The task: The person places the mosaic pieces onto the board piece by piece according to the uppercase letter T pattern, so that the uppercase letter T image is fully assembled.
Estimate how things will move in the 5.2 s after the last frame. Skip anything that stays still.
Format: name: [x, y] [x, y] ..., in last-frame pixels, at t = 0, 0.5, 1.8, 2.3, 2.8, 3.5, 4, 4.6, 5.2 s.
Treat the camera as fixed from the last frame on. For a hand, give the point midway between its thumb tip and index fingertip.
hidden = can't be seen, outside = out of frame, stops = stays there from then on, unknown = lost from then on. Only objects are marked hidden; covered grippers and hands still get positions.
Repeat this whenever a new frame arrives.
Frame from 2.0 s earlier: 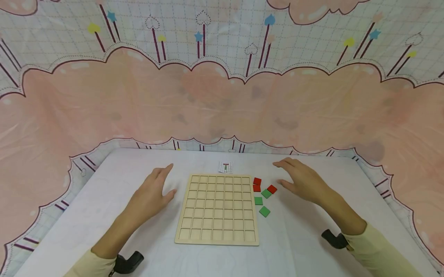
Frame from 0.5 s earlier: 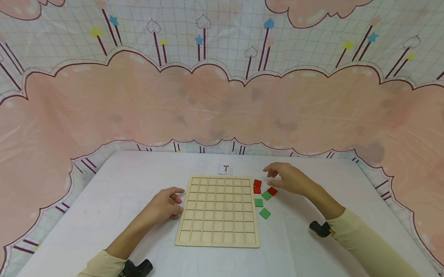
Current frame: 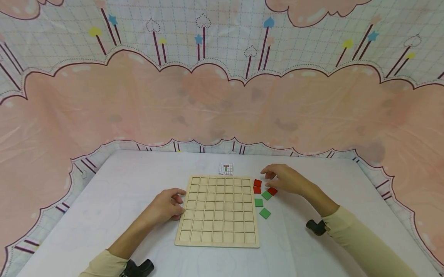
red square tile: [257, 183] [257, 183] [260, 182] [261, 180] [254, 178] [245, 178] [239, 179] [233, 180] [225, 182]
right hand: [258, 180] [254, 182] [256, 184] [256, 183] [249, 182] [240, 181] [234, 181] [228, 182] [220, 183]

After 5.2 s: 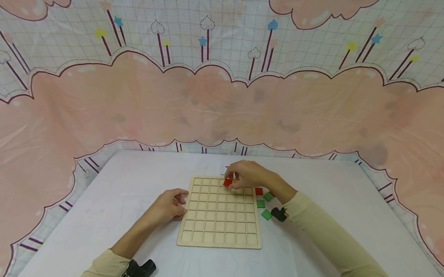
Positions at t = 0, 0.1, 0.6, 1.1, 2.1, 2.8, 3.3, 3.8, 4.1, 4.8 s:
red square tile: [228, 182] [226, 183] [222, 185] [217, 187] [214, 188] stops
right hand: [222, 184] [221, 184] [217, 187] [213, 188] [208, 188] [216, 185] [226, 184] [236, 185] [241, 186] [250, 188]

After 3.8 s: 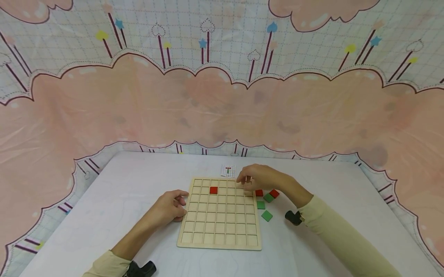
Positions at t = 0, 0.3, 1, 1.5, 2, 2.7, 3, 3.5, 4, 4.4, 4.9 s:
right hand: [236, 186] [241, 187] [250, 189] [253, 190] stops

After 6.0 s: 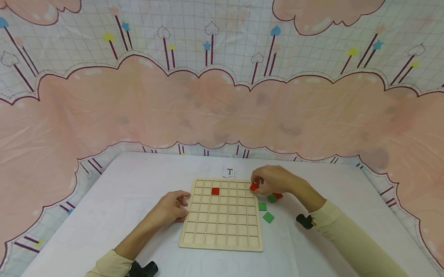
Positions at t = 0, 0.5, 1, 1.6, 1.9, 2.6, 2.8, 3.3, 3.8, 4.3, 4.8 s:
red square tile: [254, 187] [248, 186] [242, 186] [237, 186] [234, 186] [229, 189] [227, 190] [224, 191] stops
right hand: [249, 190] [242, 189] [237, 189] [231, 189] [229, 189] [223, 190] [222, 191] [219, 192] [226, 188] [237, 186] [248, 187]

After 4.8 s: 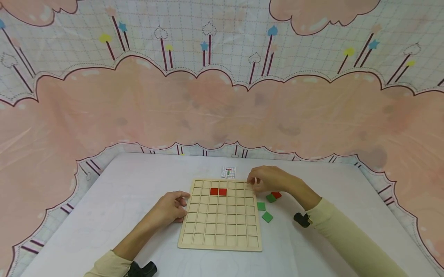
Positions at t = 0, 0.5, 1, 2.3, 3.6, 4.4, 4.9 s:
red square tile: [277, 195] [277, 195] hidden [277, 193] [275, 192] [265, 188] [258, 187]
right hand: [247, 187] [256, 191] [263, 193] [272, 194] [272, 192] [260, 191] [253, 189]

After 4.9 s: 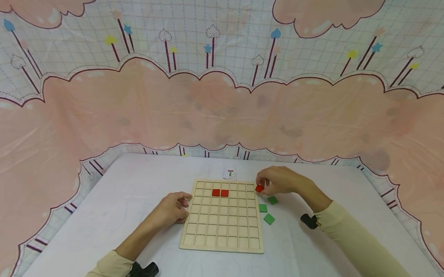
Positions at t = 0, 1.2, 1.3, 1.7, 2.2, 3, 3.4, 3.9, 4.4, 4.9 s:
red square tile: [259, 189] [244, 190] [242, 190] [238, 191] [235, 193] stops
right hand: [255, 191] [238, 192] [237, 192] [232, 194] [229, 194] [232, 192] [238, 193] [247, 194] [254, 195] [260, 197]

